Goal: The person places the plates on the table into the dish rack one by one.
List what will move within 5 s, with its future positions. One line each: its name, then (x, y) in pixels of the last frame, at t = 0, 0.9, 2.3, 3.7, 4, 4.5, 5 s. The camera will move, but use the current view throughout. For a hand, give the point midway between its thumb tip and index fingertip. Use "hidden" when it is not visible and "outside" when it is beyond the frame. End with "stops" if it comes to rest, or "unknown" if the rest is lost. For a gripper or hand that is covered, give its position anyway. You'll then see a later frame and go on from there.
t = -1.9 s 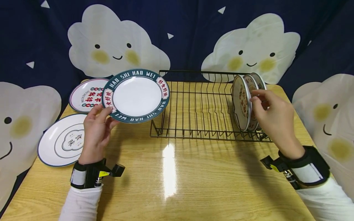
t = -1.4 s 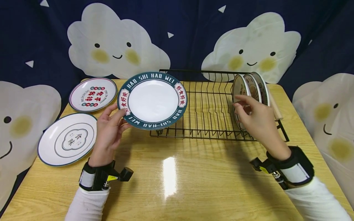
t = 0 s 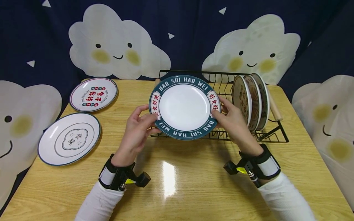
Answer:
plate with dark teal lettered rim: (185, 107) (187, 105) (210, 95) (230, 90) (232, 90) (235, 90) (242, 91)
left hand: (156, 110) (159, 110) (151, 99) (156, 99) stops
right hand: (214, 102) (217, 96) (235, 83) (251, 71) (253, 71) (255, 71) (261, 73)

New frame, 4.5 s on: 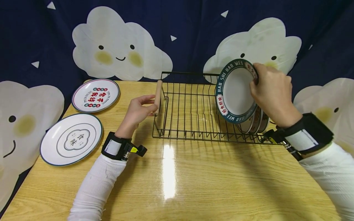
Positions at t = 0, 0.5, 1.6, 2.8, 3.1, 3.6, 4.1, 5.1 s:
plate with dark teal lettered rim: (237, 91) (243, 93) (246, 99) (241, 105) (238, 105) stops
right hand: (257, 73) (263, 75) (264, 80) (250, 84) (245, 84) (241, 83) (239, 83) (268, 77)

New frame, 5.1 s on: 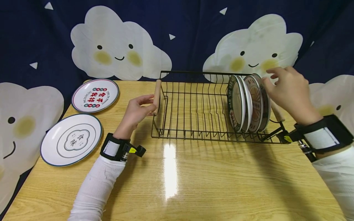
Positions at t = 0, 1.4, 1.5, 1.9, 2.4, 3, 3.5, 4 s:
left hand: (157, 100) (157, 100) (157, 100) (154, 101) (140, 107) (109, 108) (82, 113) (59, 122)
right hand: (268, 74) (273, 99) (273, 99) (273, 102) stops

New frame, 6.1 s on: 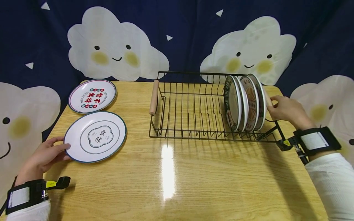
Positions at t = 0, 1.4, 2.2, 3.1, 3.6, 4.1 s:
white plate with thin blue rim and black characters: (95, 137) (105, 124) (108, 116) (137, 114) (157, 114) (174, 113)
left hand: (73, 142) (80, 129) (81, 123) (110, 115) (129, 113) (145, 111)
right hand: (267, 102) (269, 102) (273, 96) (264, 95) (239, 106) (217, 109)

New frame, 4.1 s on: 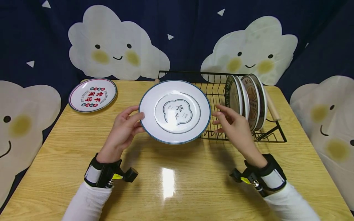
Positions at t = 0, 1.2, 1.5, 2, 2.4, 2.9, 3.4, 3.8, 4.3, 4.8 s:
white plate with thin blue rim and black characters: (175, 112) (185, 111) (185, 108) (189, 104) (195, 100) (207, 95) (214, 95) (219, 96) (224, 96) (227, 95)
left hand: (145, 110) (156, 112) (157, 110) (158, 106) (151, 101) (150, 100) (154, 101) stops
right hand: (218, 109) (214, 107) (214, 104) (217, 98) (223, 93) (232, 86) (236, 83) (239, 81) (240, 81) (244, 82)

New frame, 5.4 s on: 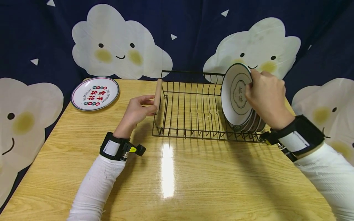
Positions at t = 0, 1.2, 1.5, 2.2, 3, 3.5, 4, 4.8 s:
white plate with thin blue rim and black characters: (238, 95) (238, 100) (237, 101) (233, 104) (230, 104) stops
right hand: (254, 80) (253, 79) (251, 80) (245, 84) (237, 81) (232, 82) (231, 82) (255, 74)

